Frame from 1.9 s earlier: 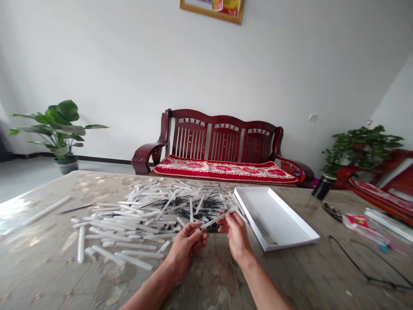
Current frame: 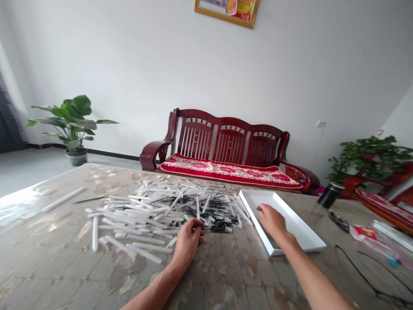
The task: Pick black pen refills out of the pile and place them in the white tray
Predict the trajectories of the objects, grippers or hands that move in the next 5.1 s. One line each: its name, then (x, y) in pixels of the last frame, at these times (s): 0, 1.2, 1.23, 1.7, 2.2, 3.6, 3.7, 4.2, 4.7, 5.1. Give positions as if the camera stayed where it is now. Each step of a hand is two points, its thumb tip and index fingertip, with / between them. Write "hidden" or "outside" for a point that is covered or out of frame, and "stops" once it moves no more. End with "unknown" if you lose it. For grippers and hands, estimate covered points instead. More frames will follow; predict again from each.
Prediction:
translucent white pen: hidden (192, 220) (192, 220) (191, 222) (193, 223) (196, 225) (197, 226) (200, 222) stops
black pen refill: hidden hidden hidden (216, 208) (209, 225) (210, 228) hidden hidden hidden hidden
left hand: (203, 228)/(203, 227) (199, 216)/(198, 218) (199, 215)/(198, 218) (194, 214)/(193, 218) (193, 218)/(193, 220) (214, 229)/(210, 230) (217, 231)/(212, 232) (200, 221)/(198, 222) stops
right hand: (260, 213)/(256, 212) (222, 210)/(213, 206) (224, 208)/(215, 204) (224, 206)/(220, 209) (216, 227)/(211, 226) (216, 232)/(210, 218) (216, 229)/(210, 216) (229, 226)/(225, 224) (227, 228)/(223, 228) (227, 227)/(222, 229)

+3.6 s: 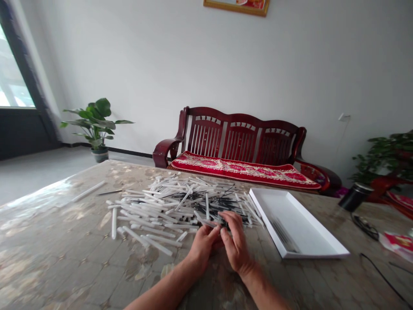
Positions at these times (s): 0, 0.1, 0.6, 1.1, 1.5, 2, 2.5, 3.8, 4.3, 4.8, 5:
left hand: (223, 226)/(219, 227) (226, 229)/(221, 229) (209, 217)/(207, 218) (211, 217)/(209, 218) (210, 218)/(208, 219) (211, 218)/(208, 219) (210, 218)/(208, 218) (217, 220)/(212, 221) stops
right hand: (225, 229)/(219, 215) (225, 226)/(219, 213) (238, 224)/(234, 222) (236, 226)/(232, 226) (236, 225)/(232, 226) (232, 229)/(228, 225) (232, 227)/(228, 226) (226, 223)/(223, 226) (226, 223)/(224, 230) stops

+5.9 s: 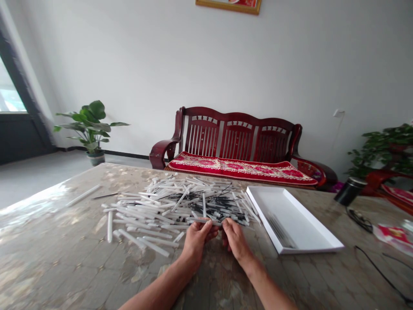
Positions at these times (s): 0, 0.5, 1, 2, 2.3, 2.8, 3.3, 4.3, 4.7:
translucent white pen: (209, 222) (209, 223) (217, 247) (202, 217) (201, 216) (201, 217) (208, 220) (220, 218) (256, 211)
left hand: (215, 221)/(211, 222) (219, 225)/(214, 224) (223, 229)/(225, 244) (210, 217)/(206, 218) (209, 215)/(205, 218) (208, 215)/(204, 218) (210, 218)/(207, 219) (217, 226)/(215, 224) (209, 217)/(205, 217)
right hand: (221, 218)/(221, 231) (224, 218)/(226, 233) (229, 217)/(229, 232) (248, 225)/(245, 223) (245, 219)/(242, 216) (231, 224)/(225, 221) (228, 225)/(222, 222) (227, 215)/(225, 214) (261, 196)/(260, 202)

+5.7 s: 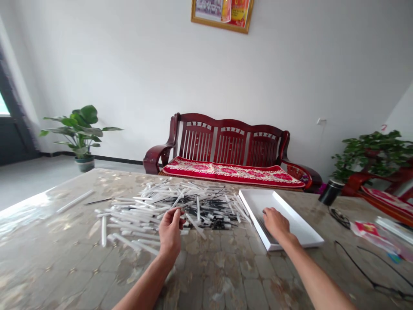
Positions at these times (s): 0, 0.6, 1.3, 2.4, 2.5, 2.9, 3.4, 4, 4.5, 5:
translucent white pen: (194, 224) (192, 221) (187, 220) (185, 214) (186, 214) (190, 216) (195, 220) stops
black pen refill: hidden hidden (212, 208) (207, 215) (206, 216) (206, 218) hidden hidden hidden hidden
left hand: (182, 208)/(180, 210) (180, 201)/(180, 203) (193, 209)/(192, 214) (188, 211)/(186, 213) (189, 212)/(187, 214) (195, 213)/(191, 216) (203, 217)/(198, 220) (196, 216)/(195, 217) stops
right hand: (264, 215)/(262, 215) (207, 232)/(206, 231) (216, 208)/(211, 208) (214, 215)/(208, 213) (214, 218)/(208, 216) (213, 220)/(207, 219) (213, 217)/(212, 204) (227, 222)/(223, 223) (218, 225)/(212, 228) (217, 220)/(215, 222)

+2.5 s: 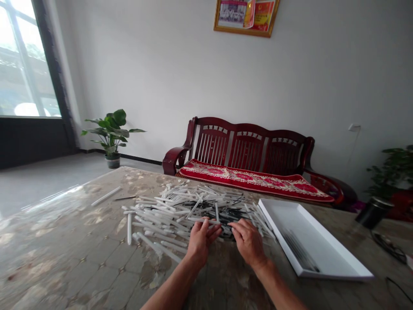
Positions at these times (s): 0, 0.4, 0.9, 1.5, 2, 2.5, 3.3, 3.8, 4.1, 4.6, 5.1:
translucent white pen: (206, 220) (210, 223) (215, 228) (215, 225) (216, 226) (215, 225) (216, 225) (218, 228) (216, 227) (218, 228) (220, 229)
left hand: (208, 219)/(206, 220) (215, 220)/(210, 223) (223, 226)/(218, 228) (216, 224)/(214, 225) (217, 224)/(215, 225) (218, 224)/(216, 225) (218, 225)/(217, 224) (221, 226)/(218, 227) (220, 225)/(216, 227) (223, 226)/(220, 228) (224, 226)/(221, 228)
right hand: (234, 228)/(228, 225) (234, 230)/(227, 228) (235, 227)/(233, 213) (247, 233)/(243, 234) (238, 236)/(232, 239) (237, 231)/(235, 232) (233, 226)/(232, 226) (232, 227)/(230, 230) (231, 227)/(229, 232) (233, 227)/(232, 236) (233, 229)/(233, 238)

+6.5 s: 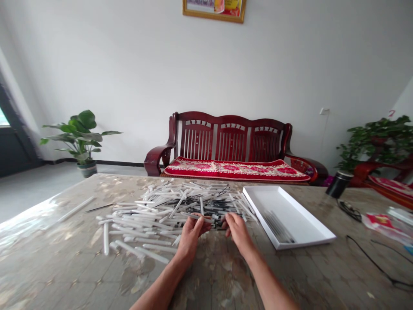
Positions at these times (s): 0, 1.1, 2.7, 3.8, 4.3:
translucent white pen: (205, 218) (216, 222) (216, 225) hidden (286, 228)
left hand: (205, 216)/(203, 219) (207, 226)/(212, 223) (206, 227)/(211, 224) (201, 227)/(205, 226) (197, 225)/(201, 224)
right hand: (225, 215)/(223, 223) (229, 220)/(224, 219) (222, 224)/(220, 224) unknown

